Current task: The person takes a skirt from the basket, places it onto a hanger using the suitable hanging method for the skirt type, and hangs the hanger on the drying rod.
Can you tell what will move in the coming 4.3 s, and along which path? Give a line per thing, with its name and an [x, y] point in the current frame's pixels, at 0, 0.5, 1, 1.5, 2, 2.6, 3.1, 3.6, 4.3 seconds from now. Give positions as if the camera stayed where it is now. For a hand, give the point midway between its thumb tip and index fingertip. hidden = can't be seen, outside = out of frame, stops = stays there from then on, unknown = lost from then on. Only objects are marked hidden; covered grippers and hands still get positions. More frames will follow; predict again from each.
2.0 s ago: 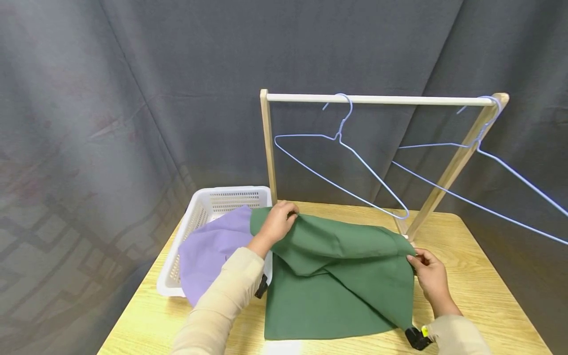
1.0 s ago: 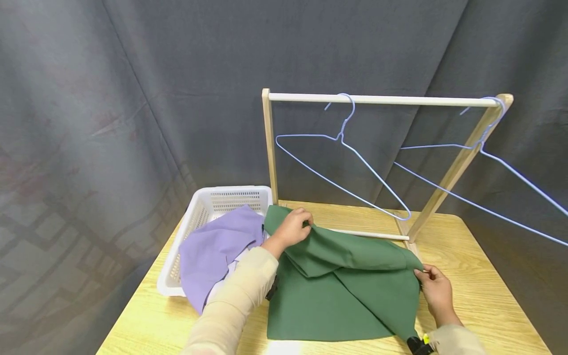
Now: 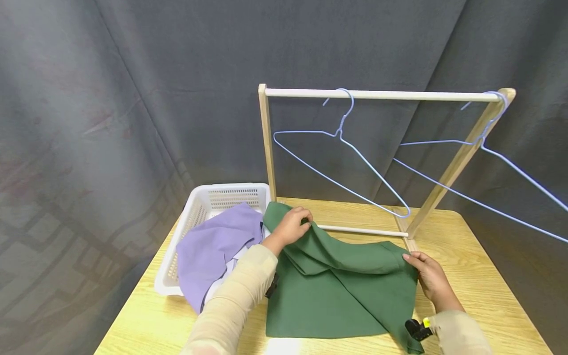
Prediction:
left hand: [315, 224] [311, 226] [297, 230] [301, 225] [294, 226] [291, 217] [287, 216] [285, 214] [291, 225]
right hand: [410, 259] [413, 253] [417, 253] [422, 254] [422, 253] [423, 254] [424, 252] [425, 253] [419, 260]

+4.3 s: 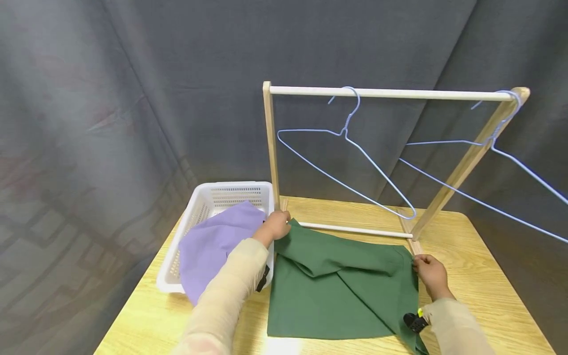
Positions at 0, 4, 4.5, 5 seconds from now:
green skirt: [343, 285] [341, 293] stops
left hand: [294, 224] [258, 324] [253, 331] [254, 331]

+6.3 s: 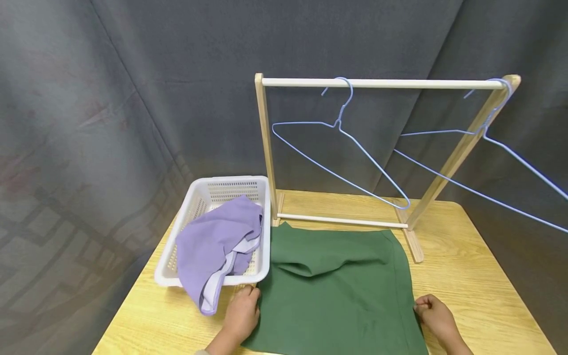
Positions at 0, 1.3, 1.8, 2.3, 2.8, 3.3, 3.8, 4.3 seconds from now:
left hand: [258, 307] [298, 282] [306, 276] [314, 272] [319, 269] [324, 265] [330, 262] [334, 264]
right hand: [424, 310] [429, 266] [429, 245] [425, 226] [416, 211] [410, 205] [406, 198] [396, 194]

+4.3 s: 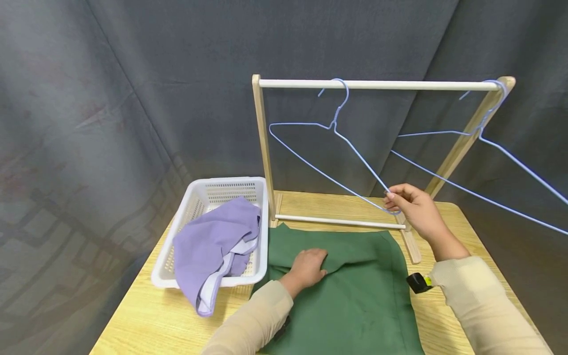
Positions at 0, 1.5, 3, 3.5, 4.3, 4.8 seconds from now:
light blue wire hanger: [335, 131] [340, 133] [354, 123] [366, 133] [388, 162] [402, 184]
left hand: [331, 265] [326, 260] [325, 257] stops
right hand: [393, 195] [391, 203] [408, 207] [421, 219] [436, 251] [446, 274]

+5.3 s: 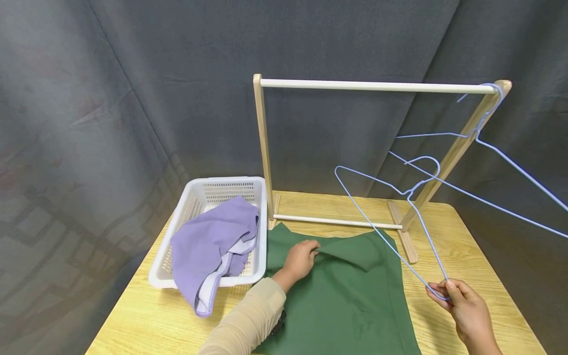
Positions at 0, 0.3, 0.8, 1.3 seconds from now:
light blue wire hanger: [408, 199] [411, 207] [415, 211] [424, 219]
right hand: [451, 288] [454, 294] [459, 298] [471, 308]

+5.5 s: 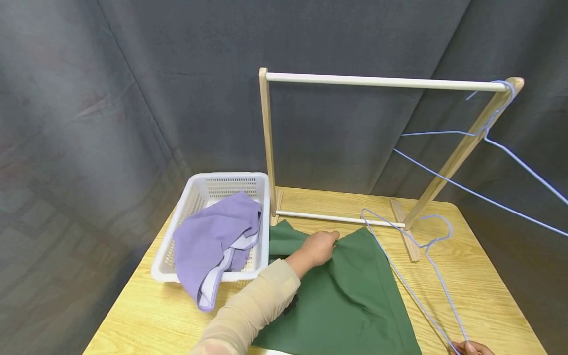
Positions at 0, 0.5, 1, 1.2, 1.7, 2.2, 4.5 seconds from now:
left hand: [341, 248] [342, 247] [339, 244] [339, 243] [343, 243] [345, 245] [356, 217]

